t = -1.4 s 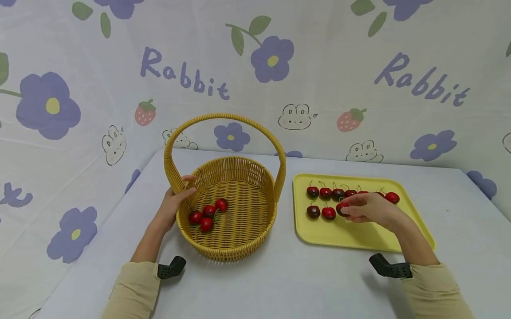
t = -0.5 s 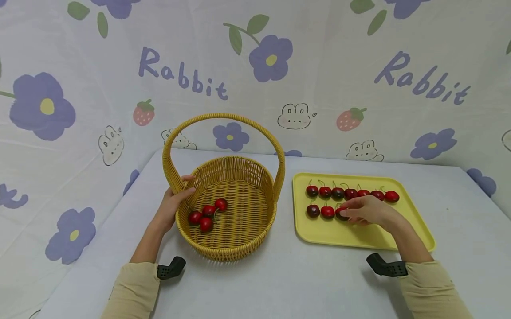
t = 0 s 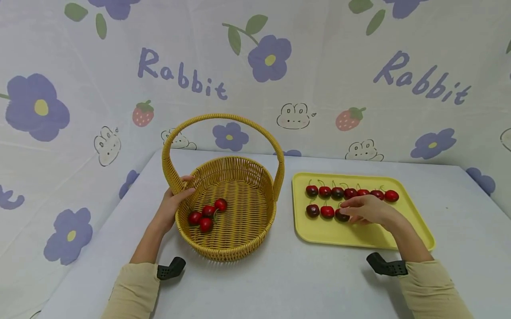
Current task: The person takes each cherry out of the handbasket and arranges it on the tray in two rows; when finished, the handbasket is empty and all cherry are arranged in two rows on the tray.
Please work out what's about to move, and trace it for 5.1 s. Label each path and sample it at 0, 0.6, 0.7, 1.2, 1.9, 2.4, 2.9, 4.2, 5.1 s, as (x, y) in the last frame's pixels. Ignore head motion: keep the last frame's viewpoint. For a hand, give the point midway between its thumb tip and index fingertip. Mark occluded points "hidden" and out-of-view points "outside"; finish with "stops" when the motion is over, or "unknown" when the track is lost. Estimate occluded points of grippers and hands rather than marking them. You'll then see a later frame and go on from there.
right hand: (336, 205) (341, 193) (339, 191) (324, 190) (279, 194) (262, 199) (251, 197) (233, 198) (230, 203)

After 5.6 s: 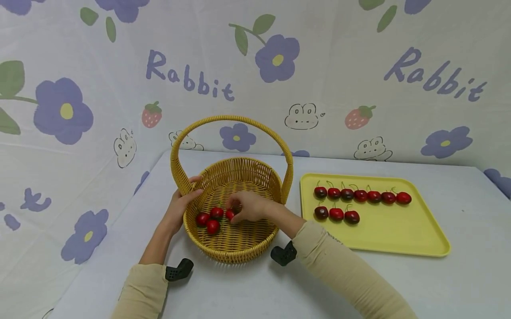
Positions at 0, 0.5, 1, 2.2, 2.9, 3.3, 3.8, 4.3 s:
red cherry: (231, 214) (237, 210) (243, 210) (287, 215) (317, 215) (328, 208) (344, 202) (359, 203)
right hand: (236, 211) (237, 209) (246, 208) (286, 212) (313, 212) (324, 206) (338, 198) (352, 199)

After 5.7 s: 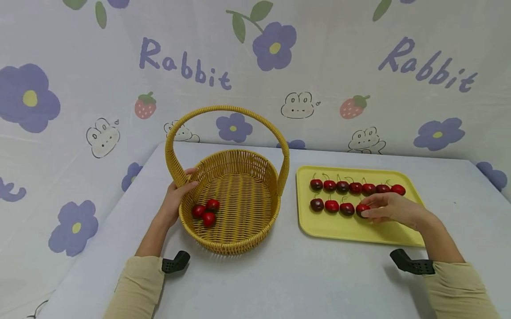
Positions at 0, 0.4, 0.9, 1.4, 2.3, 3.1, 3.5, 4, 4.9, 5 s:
right hand: (355, 205) (354, 205) (354, 204) (355, 203) (364, 173) (347, 177) (333, 182) (316, 185) (286, 187) (285, 186)

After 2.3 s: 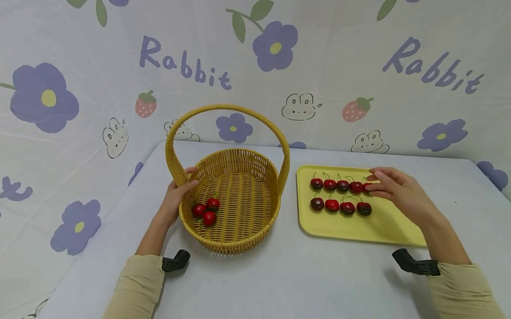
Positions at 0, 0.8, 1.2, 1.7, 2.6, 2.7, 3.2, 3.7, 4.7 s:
right hand: (365, 173) (347, 176) (333, 181) (316, 185) (286, 187) (285, 186) (278, 189) (265, 191) (231, 197)

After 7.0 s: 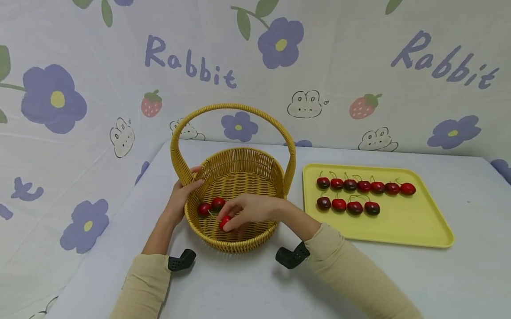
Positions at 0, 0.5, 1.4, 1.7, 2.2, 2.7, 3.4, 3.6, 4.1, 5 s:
red cherry: (226, 223) (246, 208) (305, 203) (327, 202) (362, 203) (390, 205) stops
right hand: (230, 219) (250, 202) (305, 197) (323, 196) (356, 195) (381, 197) (381, 202) (380, 202) (379, 200) (390, 194)

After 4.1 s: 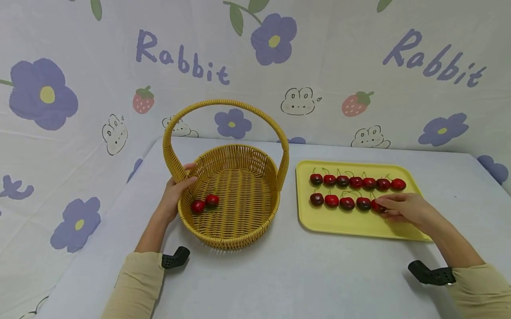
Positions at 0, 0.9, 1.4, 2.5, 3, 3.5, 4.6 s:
right hand: (370, 196) (381, 190) (363, 185) (288, 193) (258, 194) (239, 189) (220, 195)

